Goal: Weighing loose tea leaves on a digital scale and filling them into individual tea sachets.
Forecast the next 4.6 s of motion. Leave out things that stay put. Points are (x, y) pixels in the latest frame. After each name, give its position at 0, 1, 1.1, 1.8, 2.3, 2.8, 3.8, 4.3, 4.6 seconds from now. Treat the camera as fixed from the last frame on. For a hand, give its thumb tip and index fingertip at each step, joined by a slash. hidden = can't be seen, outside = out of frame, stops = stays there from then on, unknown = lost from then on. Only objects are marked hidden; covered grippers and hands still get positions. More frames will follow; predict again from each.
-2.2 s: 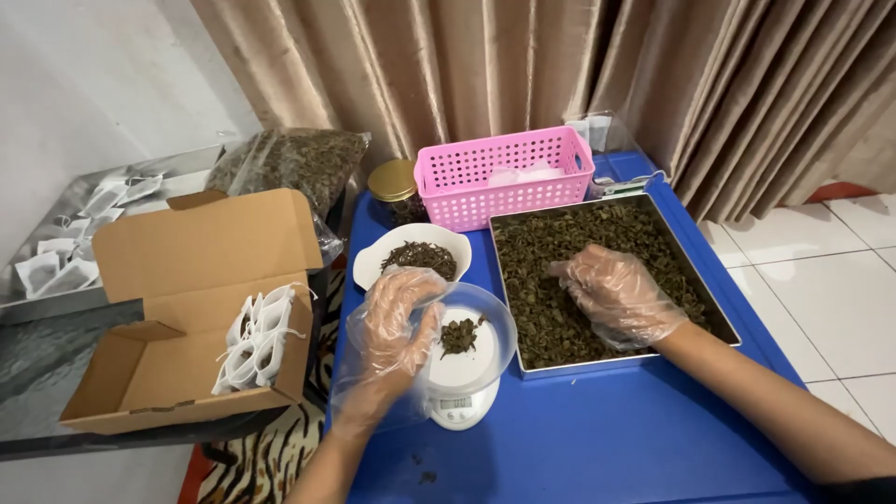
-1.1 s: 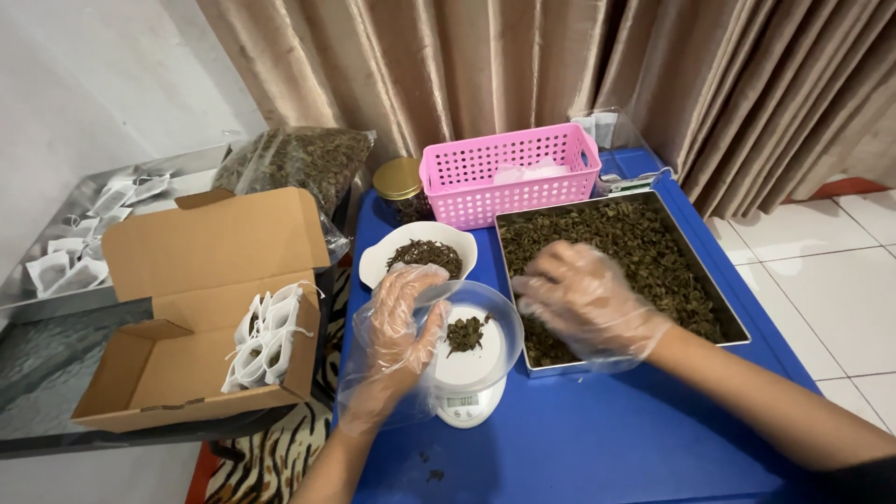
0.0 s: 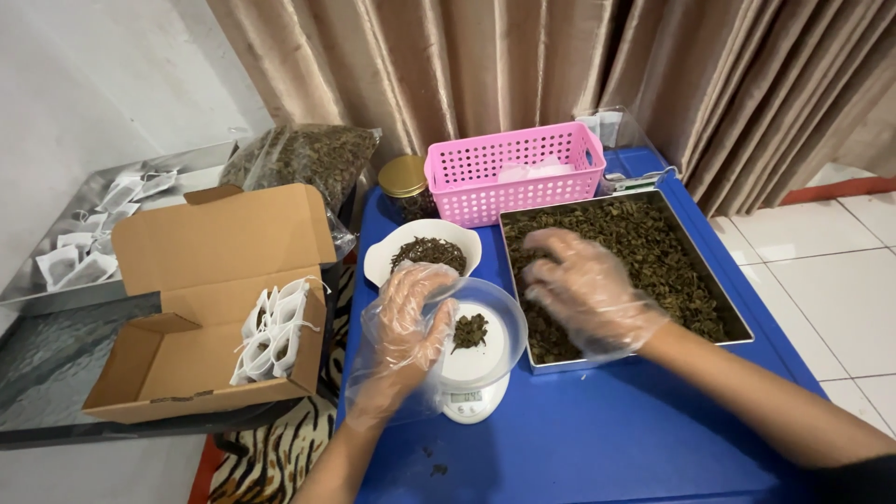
white drawstring tea sachet: hidden hidden hidden hidden hidden (498, 160) (484, 186) (493, 232) (512, 283)
left hand: (457, 298)/(456, 281) (472, 272)/(475, 254) (514, 247)/(515, 224) (478, 191)/(476, 179) (433, 206)/(428, 196) (434, 206)/(429, 199) (476, 200)/(471, 193) (480, 231)/(493, 203) (506, 268)/(525, 268)
right hand: (528, 286)/(536, 279) (556, 299)/(551, 280) (552, 298)/(547, 279) (556, 294)/(555, 275) (492, 141)/(510, 144) (489, 147)/(494, 171) (568, 194)/(548, 164) (529, 223)/(531, 197) (530, 284)/(525, 276)

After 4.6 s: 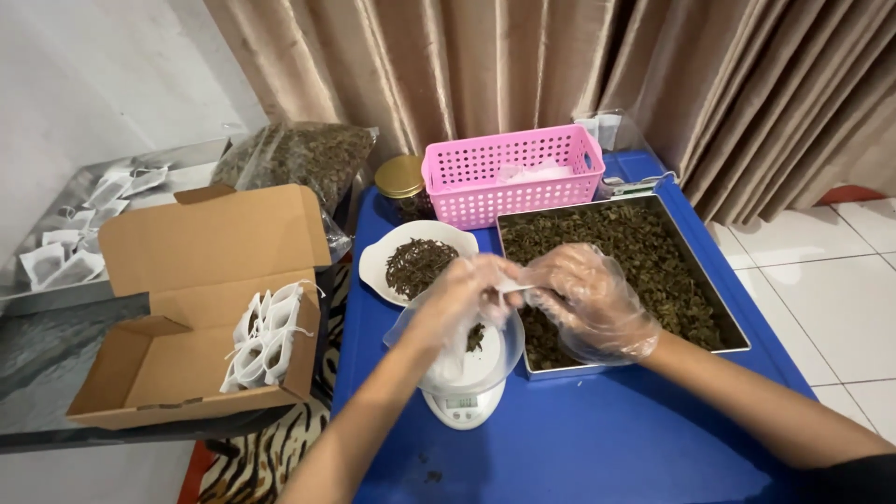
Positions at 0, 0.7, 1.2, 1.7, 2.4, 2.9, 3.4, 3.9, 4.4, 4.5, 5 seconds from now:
white drawstring tea sachet: (510, 288) (521, 324) (515, 330) (514, 331) (518, 342) (520, 342) (522, 351) (522, 349) (523, 349) (526, 346) (528, 340)
left hand: (504, 273)/(524, 274) (518, 327)/(511, 323) (508, 333)/(509, 329) (506, 334)/(511, 326) (511, 337)/(518, 334) (520, 343)/(522, 334) (521, 347)/(516, 329) (515, 344)/(519, 324) (520, 344)/(523, 330) (525, 346)/(528, 337) (544, 366)/(533, 315)
right hand: (528, 290)/(524, 282) (538, 315)/(537, 312) (534, 330)/(532, 319) (533, 335)/(529, 323) (530, 347)/(527, 341) (537, 340)/(537, 339) (538, 375)/(522, 367) (534, 360)/(518, 351) (534, 364)/(515, 353) (529, 370)/(511, 353) (532, 363)/(512, 342)

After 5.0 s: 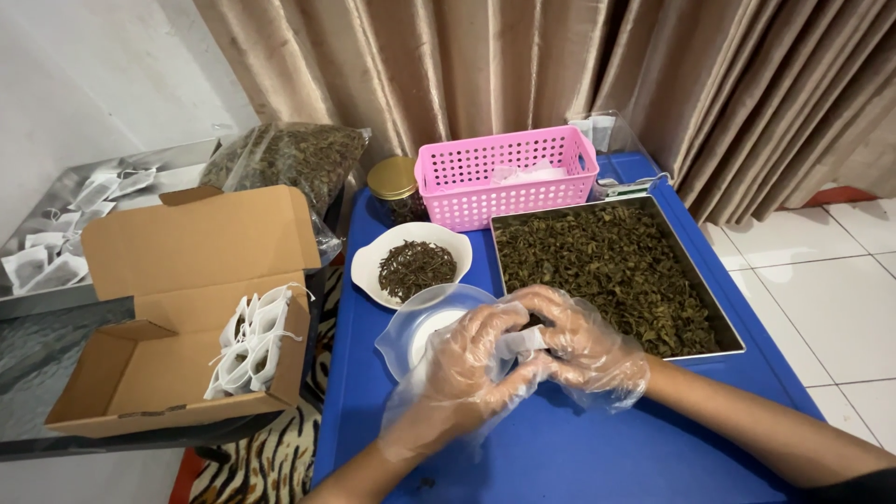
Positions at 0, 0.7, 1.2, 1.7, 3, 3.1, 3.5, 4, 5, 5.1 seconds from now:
white drawstring tea sachet: (521, 342) (518, 336) (532, 346) (538, 339) (515, 360) (514, 359) (494, 342) (506, 359) (431, 303) (432, 303)
left hand: (537, 367)/(526, 317) (486, 323)/(495, 299) (522, 353)/(530, 342) (525, 358)/(526, 313) (518, 367)/(512, 326) (512, 370)/(513, 334) (497, 365)/(511, 321) (511, 365)/(512, 326) (462, 305)/(448, 303) (467, 305)/(447, 302)
right hand: (526, 364)/(504, 343) (520, 351)/(504, 314) (532, 354)/(514, 349) (541, 364)/(505, 340) (547, 374)/(529, 371) (548, 372)/(528, 369) (550, 361)/(510, 350) (539, 370)/(516, 359) (471, 351)/(468, 325) (471, 354)/(472, 330)

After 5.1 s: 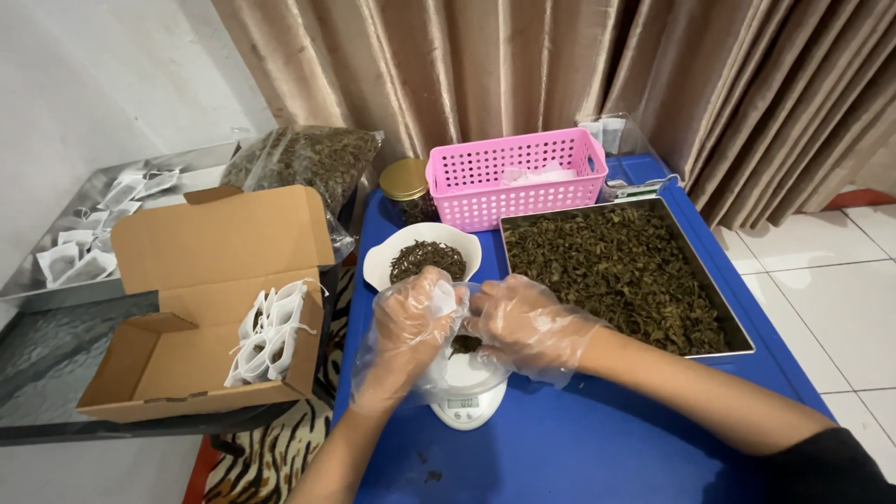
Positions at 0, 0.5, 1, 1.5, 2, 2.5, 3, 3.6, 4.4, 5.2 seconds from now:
white drawstring tea sachet: (442, 300) (447, 303) (447, 303) (465, 317) (465, 320) (465, 315) (467, 310) (445, 295) (441, 294) (463, 313)
small portion of dried tea leaves: (466, 342) (464, 342) (471, 343) (471, 343) (471, 343) (471, 343) (471, 343) (471, 343) (470, 341) (478, 294)
left hand: (477, 301)/(457, 299) (484, 301)/(459, 301) (481, 299)/(464, 301) (494, 333)/(478, 290) (499, 324)/(475, 277) (500, 325)/(499, 290) (488, 322)/(484, 280) (478, 299)/(465, 273) (483, 293)/(467, 293) (498, 318)/(492, 297)
right hand: (481, 352)/(481, 328) (475, 335)/(492, 333) (492, 281)/(483, 282) (481, 304)/(476, 304) (479, 314)/(468, 301) (473, 312)/(470, 302) (483, 300)/(474, 298) (498, 358)/(502, 339) (493, 317)/(492, 316) (483, 300)/(468, 296)

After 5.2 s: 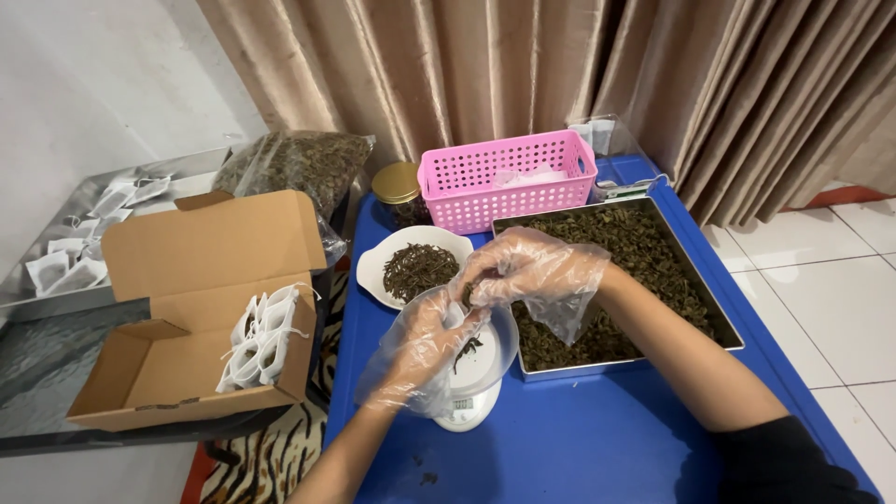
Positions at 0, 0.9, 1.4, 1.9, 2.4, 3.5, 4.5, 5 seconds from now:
small portion of dried tea leaves: (469, 294) (460, 289) hidden hidden hidden hidden (459, 344) (459, 344)
left hand: (490, 318)/(484, 297) (495, 316)/(480, 302) (498, 314)/(480, 302) (496, 316)/(479, 302) (490, 315)/(478, 300) (495, 319)/(487, 309) (459, 285)/(453, 287) (462, 288)/(457, 289)
right hand: (475, 300)/(460, 297) (471, 290)/(460, 284) (466, 292)/(454, 291) (472, 292)/(462, 291) (474, 292)/(467, 284) (473, 318)/(463, 311) (479, 308)/(473, 310) (481, 305)/(481, 314)

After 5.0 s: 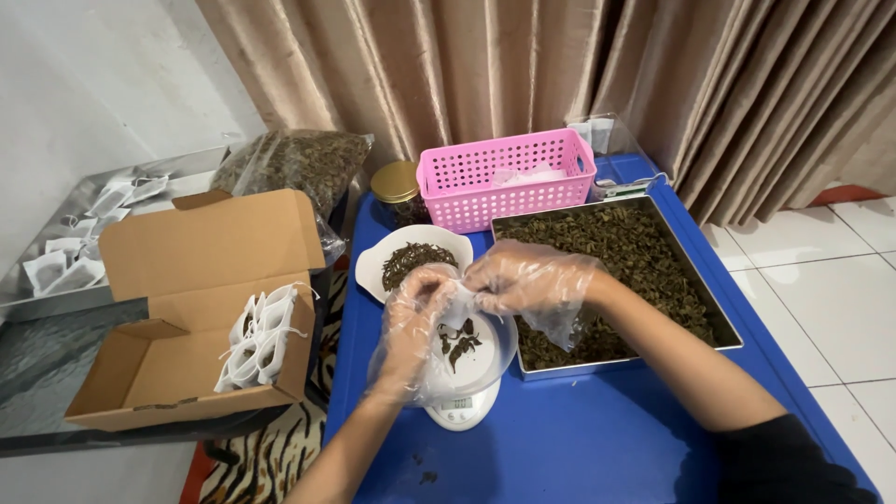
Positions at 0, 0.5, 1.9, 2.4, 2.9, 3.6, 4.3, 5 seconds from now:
white drawstring tea sachet: (458, 304) (448, 292) (424, 294) (429, 297) (416, 300) (438, 307) (448, 307) (450, 307)
small portion of dried tea leaves: (458, 343) (458, 343) (458, 343) (454, 351) (447, 349) (463, 273) (446, 282) (445, 286)
left hand: (462, 288)/(457, 289) (460, 310)/(446, 258) (454, 297)/(439, 286) (453, 299)/(438, 286) (441, 300)/(423, 289) (462, 311)/(450, 293) (468, 318)/(455, 293) (468, 316)/(455, 293)
right hand: (480, 305)/(481, 314) (474, 294)/(469, 304) (460, 362)/(463, 323) (443, 317)/(456, 337) (461, 339)/(459, 330) (472, 271)/(459, 260) (462, 277)/(449, 265) (461, 282)/(449, 267)

